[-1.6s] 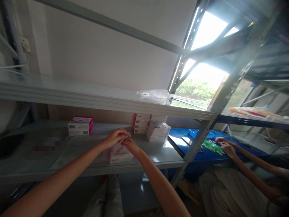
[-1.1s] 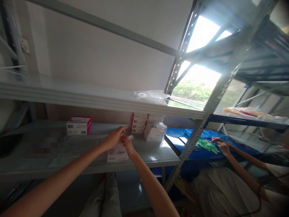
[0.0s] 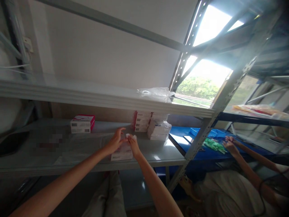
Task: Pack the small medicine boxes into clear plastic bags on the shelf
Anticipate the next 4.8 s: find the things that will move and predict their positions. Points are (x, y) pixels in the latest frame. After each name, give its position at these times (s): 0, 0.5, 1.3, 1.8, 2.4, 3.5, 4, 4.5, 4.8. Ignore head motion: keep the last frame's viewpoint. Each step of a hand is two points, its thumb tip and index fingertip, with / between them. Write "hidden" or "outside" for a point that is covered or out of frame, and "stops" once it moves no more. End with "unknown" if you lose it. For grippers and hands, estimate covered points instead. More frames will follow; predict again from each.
right hand: (128, 134)/(127, 140) (127, 135)/(126, 142) (124, 139)/(125, 143) (124, 139)/(125, 143) (125, 142)/(123, 143) (129, 139)/(128, 142) unknown

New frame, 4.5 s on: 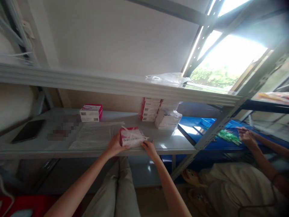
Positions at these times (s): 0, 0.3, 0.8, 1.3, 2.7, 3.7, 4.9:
pink and white medicine box in clear plastic bag: (132, 137) (132, 137) (130, 134) (131, 135) (146, 130) (152, 125) (150, 124)
left hand: (129, 148)/(126, 130) (127, 148)/(126, 130) (128, 143)/(124, 127) (129, 142)/(126, 129) (135, 136)/(138, 127) (145, 131)/(144, 127) (137, 131)/(139, 127)
right hand: (141, 143)/(141, 146) (141, 140)/(141, 141) (141, 133)/(143, 138) (139, 139)/(143, 137) (151, 138)/(150, 124) (158, 130)/(160, 128) (162, 133)/(162, 130)

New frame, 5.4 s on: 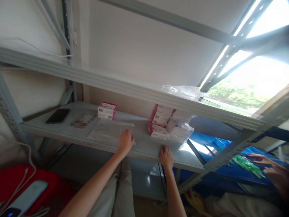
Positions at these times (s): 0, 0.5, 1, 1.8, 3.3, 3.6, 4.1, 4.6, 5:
clear plastic bag: (107, 131) (108, 131) (107, 130) (106, 132) (112, 129) (127, 138) (131, 142) (139, 142) (142, 142)
left hand: (132, 136)/(132, 134) (118, 132)/(117, 132) (119, 131)/(119, 132) (113, 125)/(113, 127) (110, 118)/(115, 116) (130, 124)/(134, 126) (141, 133)/(143, 129) (120, 132)/(131, 125) (133, 131)/(131, 134)
right hand: (162, 150)/(162, 146) (163, 151)/(162, 146) (156, 150)/(157, 146) (158, 151)/(158, 147) (129, 125)/(126, 128) (133, 149)/(127, 146) (149, 144)/(145, 137) (163, 144)/(158, 146) (149, 155)/(140, 153)

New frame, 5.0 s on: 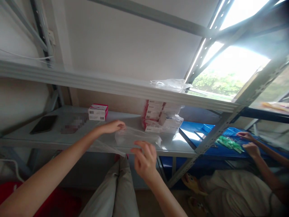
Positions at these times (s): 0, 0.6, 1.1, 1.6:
clear plastic bag: (135, 138) (135, 141) (135, 144) (137, 146)
left hand: (125, 129)/(124, 132) (125, 126)/(132, 126) (125, 130)/(129, 125) (128, 136)/(132, 129)
right hand: (140, 149)/(133, 148) (135, 149)/(127, 147) (123, 138)/(121, 136) (122, 140)/(121, 134)

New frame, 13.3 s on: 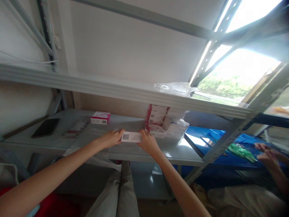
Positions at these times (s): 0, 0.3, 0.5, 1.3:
clear plastic bag: (130, 143) (130, 141) (130, 141) (132, 135)
left hand: (121, 139)/(123, 135) (121, 137)/(124, 132) (122, 136)/(124, 130) (123, 140)/(128, 127)
right hand: (140, 139)/(139, 133) (138, 141)/(140, 134) (138, 141)/(140, 133) (141, 138)/(142, 128)

